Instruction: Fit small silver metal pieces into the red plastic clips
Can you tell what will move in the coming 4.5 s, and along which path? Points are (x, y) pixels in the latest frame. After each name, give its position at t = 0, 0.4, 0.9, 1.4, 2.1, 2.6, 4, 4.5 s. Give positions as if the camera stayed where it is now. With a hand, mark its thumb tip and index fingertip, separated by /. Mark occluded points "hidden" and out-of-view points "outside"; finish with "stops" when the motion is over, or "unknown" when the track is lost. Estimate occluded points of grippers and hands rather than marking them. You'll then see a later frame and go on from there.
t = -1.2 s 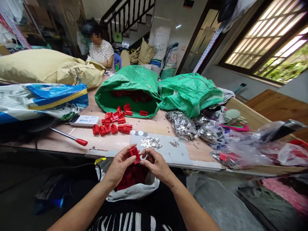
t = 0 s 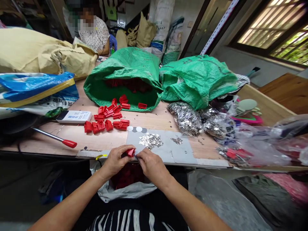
red plastic clip: (131, 153) (130, 153) (130, 161) (131, 164) (129, 162) (129, 166) hidden hidden
red plastic clip: (117, 125) (117, 125) (117, 125) (117, 125) (117, 125) (117, 125) (118, 144) (125, 171)
left hand: (132, 156)/(135, 149) (133, 158)/(134, 150) (127, 156)/(126, 158) (127, 155)/(132, 158) (125, 155)/(130, 157) (126, 158)/(129, 159) (119, 167)/(121, 156) (127, 169)/(125, 159)
right hand: (139, 158)/(135, 158) (142, 159)/(137, 155) (140, 167)/(134, 152) (138, 169)/(131, 158) (136, 166)/(130, 157) (135, 162)/(131, 165) (124, 141)/(126, 142) (144, 165)/(142, 163)

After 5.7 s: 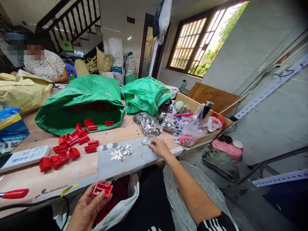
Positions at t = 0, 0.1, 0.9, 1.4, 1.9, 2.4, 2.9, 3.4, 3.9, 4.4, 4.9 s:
red plastic clip: (103, 190) (102, 190) (100, 191) (100, 190) (93, 183) (93, 184) (93, 186) (92, 188) (98, 193) (93, 190) (91, 183)
small yellow-handled screwdriver: hidden hidden hidden hidden hidden (123, 168) (112, 175) (116, 171) (119, 180) (121, 168) (123, 157)
left hand: (106, 190)/(104, 180) (106, 189)/(104, 183) (104, 189)/(102, 181) (104, 188)/(102, 182) (100, 184)/(96, 175) (104, 184)/(100, 173) (106, 185)/(102, 174) (104, 186)/(100, 174) (108, 194)/(107, 182) (104, 190)/(101, 182) (97, 182)/(94, 169)
right hand: (151, 145)/(151, 146) (152, 146)/(152, 147) (152, 149)/(151, 149) (150, 152)/(149, 152) (147, 154)/(148, 155) (118, 172)/(117, 173) (109, 180)/(103, 182) (107, 176)/(109, 176) (109, 187)/(115, 183) (123, 159)/(123, 159) (119, 160)/(118, 161)

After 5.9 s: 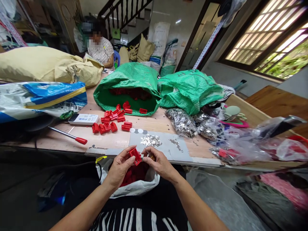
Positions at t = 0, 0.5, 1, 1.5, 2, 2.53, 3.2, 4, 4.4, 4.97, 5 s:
red plastic clip: (136, 156) (134, 149) (136, 149) (136, 149) (136, 150) (136, 150) (136, 150) (135, 157) stops
left hand: (135, 156)/(136, 146) (137, 153)/(139, 143) (138, 153)/(142, 144) (138, 154)/(141, 145) (138, 154)/(141, 146) (137, 154)/(141, 147) (137, 154)/(141, 146) (132, 153)/(137, 153) stops
right hand: (143, 157)/(143, 156) (146, 154)/(142, 152) (146, 155)/(141, 155) (146, 154)/(142, 154) (144, 154)/(140, 155) (143, 154)/(141, 155) (142, 154)/(139, 154) stops

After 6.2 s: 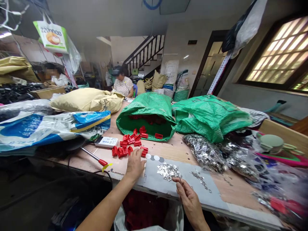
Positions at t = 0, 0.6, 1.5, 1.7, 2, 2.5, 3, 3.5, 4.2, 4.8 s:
red plastic clip: (142, 155) (146, 160) (150, 207) (152, 207) (154, 199) (154, 194) (154, 196) (155, 198) (156, 204) (158, 211)
small yellow-handled screwdriver: hidden hidden hidden hidden (208, 193) (171, 197) (167, 198) (176, 195) (171, 203) (172, 208)
left hand: (144, 161)/(145, 150) (147, 163)/(148, 159) (155, 206)/(151, 193) (155, 208)/(151, 196) (158, 204)/(152, 190) (157, 201)/(155, 188) (157, 203)/(156, 188) (157, 205)/(156, 189) (161, 212)/(157, 197) (161, 218)/(158, 204)
right hand: (177, 183)/(172, 178) (178, 185)/(174, 180) (209, 194)/(208, 191) (206, 191)/(205, 190) (201, 188)/(199, 188) (166, 197)/(163, 196) (164, 199)/(159, 199) (167, 193)/(167, 195) (161, 205)/(165, 200) (167, 218)/(166, 206)

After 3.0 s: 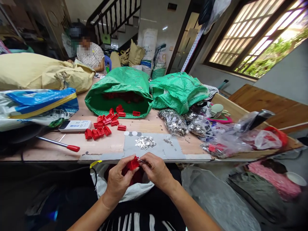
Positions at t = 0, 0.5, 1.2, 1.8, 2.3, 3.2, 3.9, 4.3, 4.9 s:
red plastic clip: (133, 164) (134, 165) (135, 169) (138, 173) (132, 166) (130, 149) stops
small yellow-handled screwdriver: (144, 162) (151, 158) (147, 165) (148, 168) hidden hidden hidden hidden hidden
left hand: (136, 168)/(134, 157) (136, 169)/(134, 158) (139, 173)/(136, 163) (139, 178)/(136, 168) (133, 170)/(129, 159) (133, 152)/(130, 145) stops
right hand: (141, 163)/(137, 164) (144, 159)/(144, 160) (139, 168)/(142, 164) (144, 177)/(143, 168) (160, 154)/(160, 153) (182, 135)/(180, 132) (178, 133)/(179, 127) (176, 133)/(177, 128) (175, 135)/(177, 128)

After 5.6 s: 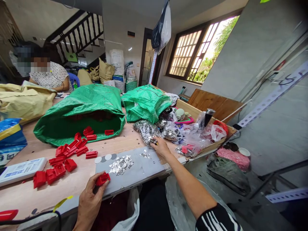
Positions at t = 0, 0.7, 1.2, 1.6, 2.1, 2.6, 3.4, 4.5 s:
small yellow-handled screwdriver: hidden (158, 142) (154, 156) hidden hidden hidden hidden hidden
handful of small silver metal pieces: (154, 141) (155, 140) (149, 151) (143, 158) (144, 159) (141, 160) stops
right hand: (152, 144)/(152, 139) (155, 142)/(154, 141) (148, 155)/(148, 151) (142, 163)/(140, 154) (151, 158)/(147, 154) (147, 158)/(144, 158) (148, 158)/(145, 157) (139, 157)/(137, 157)

